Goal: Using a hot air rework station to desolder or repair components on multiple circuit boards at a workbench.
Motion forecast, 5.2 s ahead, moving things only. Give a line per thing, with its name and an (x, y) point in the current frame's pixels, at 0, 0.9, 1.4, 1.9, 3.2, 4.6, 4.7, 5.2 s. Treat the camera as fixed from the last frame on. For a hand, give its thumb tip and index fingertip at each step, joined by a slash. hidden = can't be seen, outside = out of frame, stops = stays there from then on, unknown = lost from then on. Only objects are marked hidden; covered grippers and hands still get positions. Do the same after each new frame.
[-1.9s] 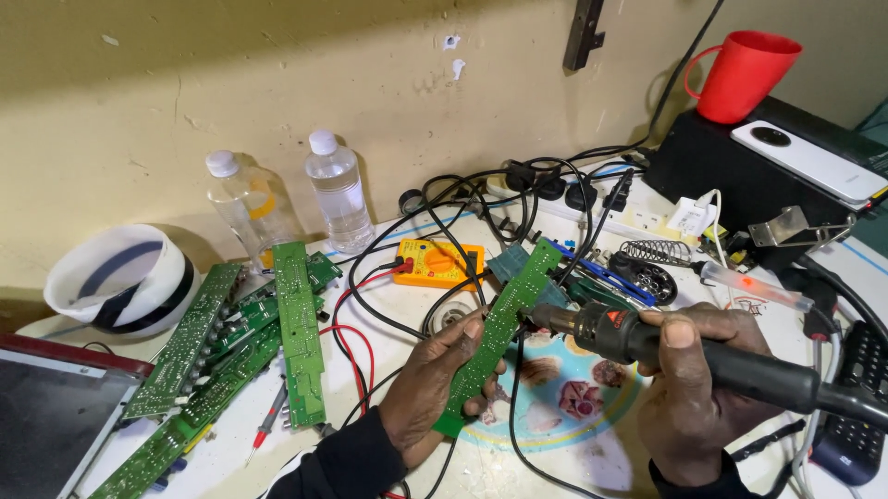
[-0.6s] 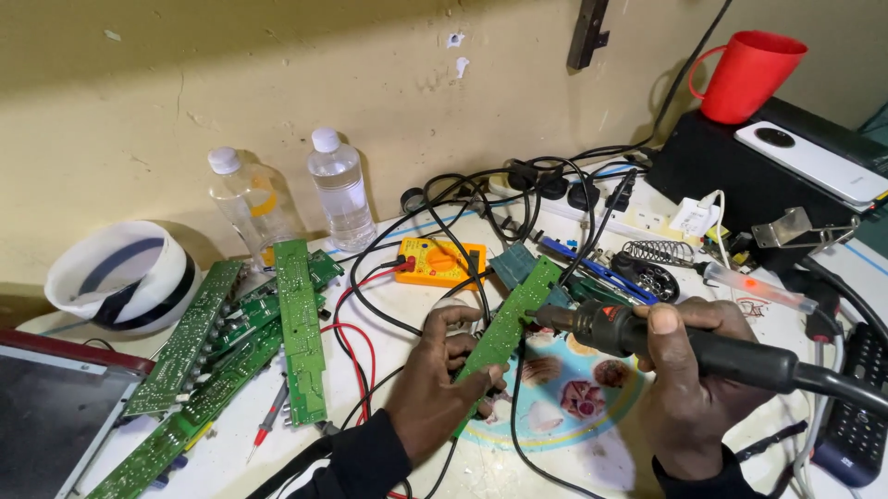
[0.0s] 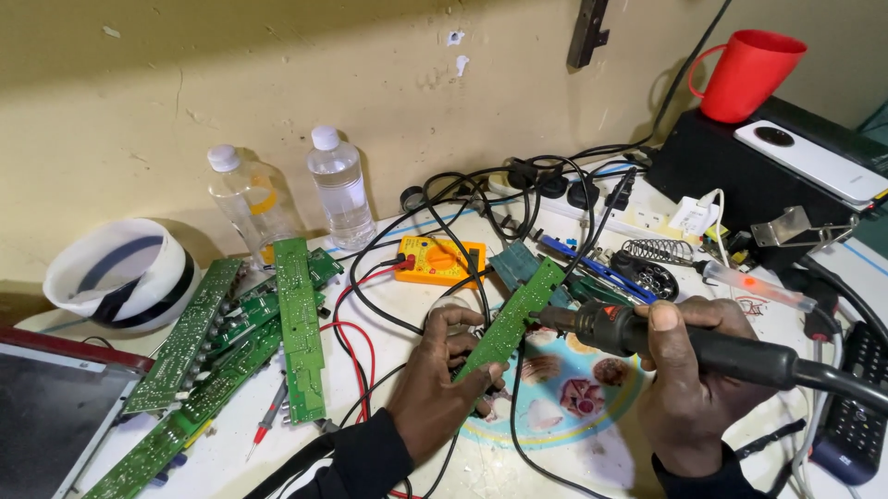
black hot air gun handpiece: (660, 341) (738, 330) (767, 315) (725, 269) (677, 335) (667, 360) (658, 372) (671, 390)
long green circuit board: (506, 330) (513, 351) (534, 376) (542, 374) (531, 358) (520, 329) (519, 328) (546, 350)
green-handled pliers: (590, 288) (590, 288) (590, 288) (590, 288) (590, 288) (584, 364) (577, 374) (586, 385)
left hand: (501, 367)/(479, 325) (494, 359)/(510, 345) (517, 380)/(516, 339) (529, 417)/(521, 357) (518, 390)/(507, 338) (505, 366)/(488, 319) (508, 367)/(490, 319) (542, 376)/(527, 345)
right hand: (664, 307)/(667, 325) (768, 305)/(758, 324) (806, 289)/(795, 311) (710, 271)/(740, 229) (678, 289)/(679, 328) (637, 414)/(628, 354) (631, 428)/(620, 373) (631, 413)/(635, 387)

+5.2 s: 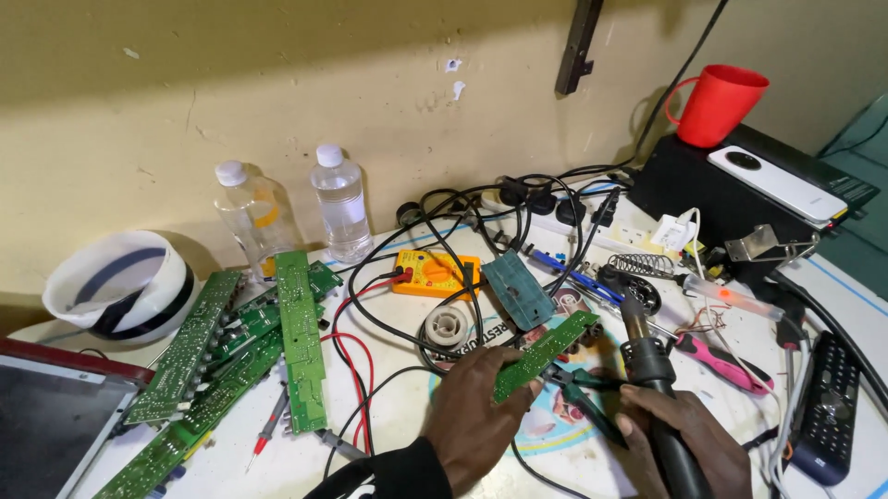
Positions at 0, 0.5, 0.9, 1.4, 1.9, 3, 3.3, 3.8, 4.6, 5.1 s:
black hot air gun handpiece: (655, 394) (637, 395) (632, 396) (629, 400) (702, 361) (659, 329) (663, 330) (666, 325) (665, 325) (652, 329)
long green circuit board: (538, 359) (541, 365) (550, 369) (558, 361) (557, 356) (557, 363) (548, 368) (549, 372) (546, 375) (538, 389)
left hand: (535, 384)/(520, 355) (533, 397)/(522, 359) (540, 404)/(540, 367) (543, 410)/(546, 367) (543, 412)/(559, 376) (549, 417)/(562, 378) (545, 400)/(538, 355) (529, 373)/(514, 384) (546, 429)/(534, 375) (479, 412)/(479, 420)
right hand: (619, 417)/(622, 392) (608, 429)/(599, 393) (605, 429)/(593, 398) (605, 428)/(590, 395) (680, 371)/(699, 335) (658, 312)/(661, 327) (659, 309)/(663, 330) (665, 305)/(672, 326) (659, 310)/(661, 325) (639, 311)/(641, 331)

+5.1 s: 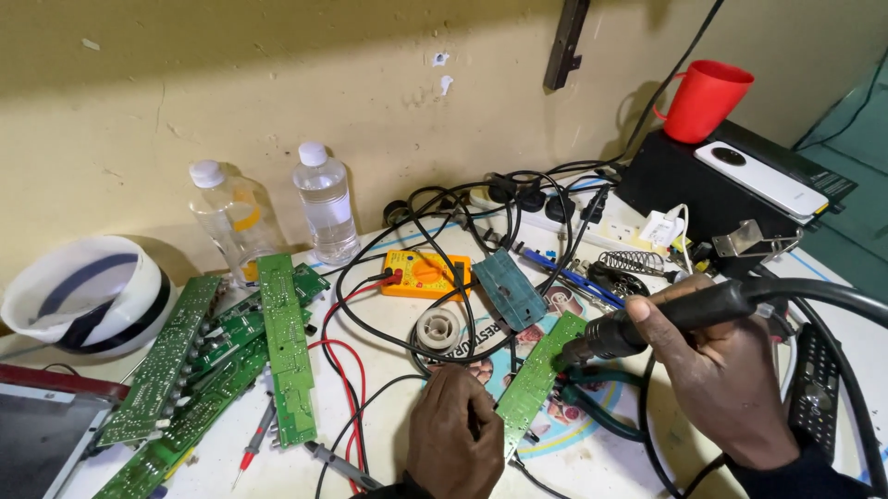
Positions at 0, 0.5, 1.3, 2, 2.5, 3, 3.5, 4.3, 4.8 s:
left hand: (475, 409)/(475, 418) (511, 388)/(481, 390) (538, 368)/(513, 387) (549, 376)/(519, 383) (551, 397)/(517, 374) (549, 404)/(526, 380) (550, 407)/(523, 377) (551, 406)/(520, 374) (552, 423)/(516, 381)
right hand: (637, 304)/(638, 324) (629, 295)/(634, 317) (634, 286)/(643, 318) (631, 293)/(636, 315) (645, 294)/(655, 322) (631, 298)/(643, 328) (637, 300)/(648, 335) (620, 295)/(631, 327) (617, 291)/(632, 323)

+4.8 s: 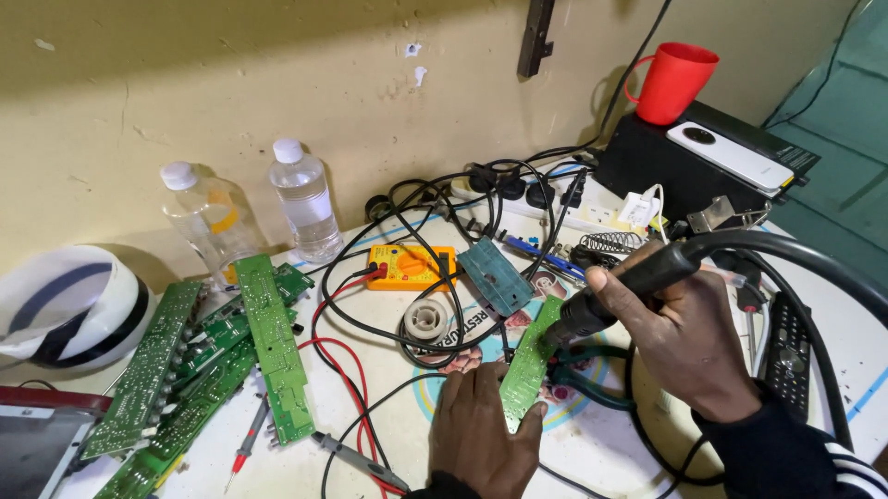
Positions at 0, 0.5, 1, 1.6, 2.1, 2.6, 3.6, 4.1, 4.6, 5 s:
left hand: (540, 409)/(503, 370) (530, 406)/(507, 375) (529, 409)/(504, 373) (534, 408)/(496, 368) (536, 409)/(503, 376) (537, 409)/(501, 382) (536, 408)/(500, 376) (536, 409)/(501, 380) (541, 410)/(500, 370) (548, 342)/(531, 300)
right hand: (595, 274)/(610, 305) (584, 277)/(603, 305) (585, 283)/(599, 311) (591, 281)/(605, 309) (586, 277)/(604, 311) (593, 274)/(611, 305) (576, 280)/(593, 310) (578, 273)/(598, 307) (583, 272)/(604, 307) (581, 287)/(596, 309)

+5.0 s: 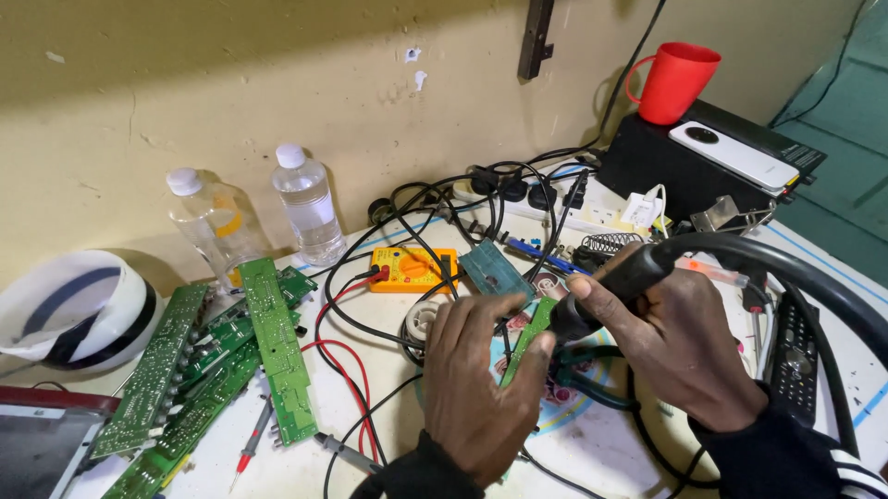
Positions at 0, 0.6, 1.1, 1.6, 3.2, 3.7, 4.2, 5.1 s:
black hot air gun handpiece: (608, 291) (598, 271) (600, 267) (615, 280) (619, 258) (619, 261) (579, 254) (591, 258)
long green circuit board: (522, 353) (521, 423) (521, 423) (521, 423) (521, 423) (521, 423) (521, 423) (521, 378)
left hand: (542, 342)/(526, 300) (610, 281)/(618, 241) (620, 283)/(603, 240) (634, 293)/(627, 249) (645, 273)/(634, 235) (650, 277)/(637, 237) (608, 264)/(595, 225) (524, 395)/(494, 367)
right hand: (576, 287)/(592, 309) (572, 468)/(597, 335) outside/(866, 218) (814, 183)/(810, 181) unknown

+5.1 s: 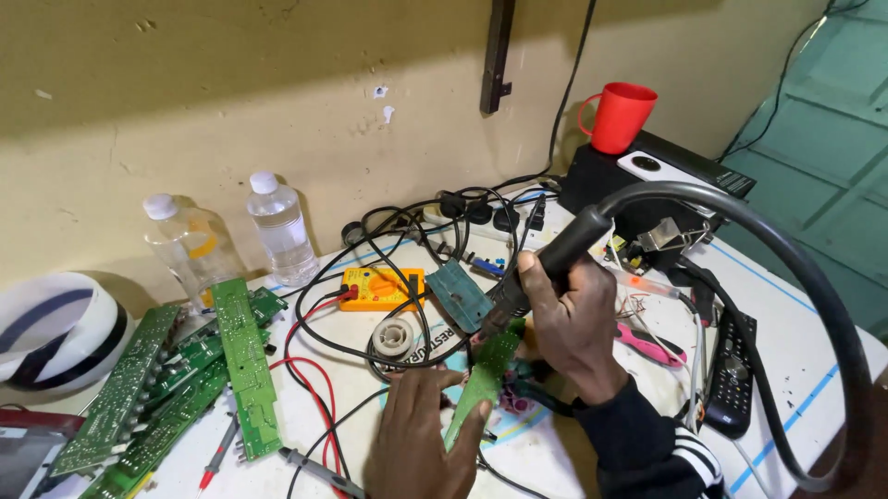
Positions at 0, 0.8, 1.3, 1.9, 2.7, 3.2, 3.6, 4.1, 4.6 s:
black hot air gun handpiece: (541, 272) (552, 291) (541, 294) (537, 295) (531, 298) (805, 211) (720, 220) (687, 235) (688, 237)
left hand: (486, 402)/(459, 378) (490, 422)/(460, 388) stops
right hand: (527, 262)/(547, 297) (531, 285)/(533, 298) (522, 291)/(526, 305) (517, 293)/(523, 305) (509, 297)/(518, 305) (847, 223)/(840, 211) (768, 228)/(756, 230) (720, 243)/(698, 257) (755, 241)/(739, 260)

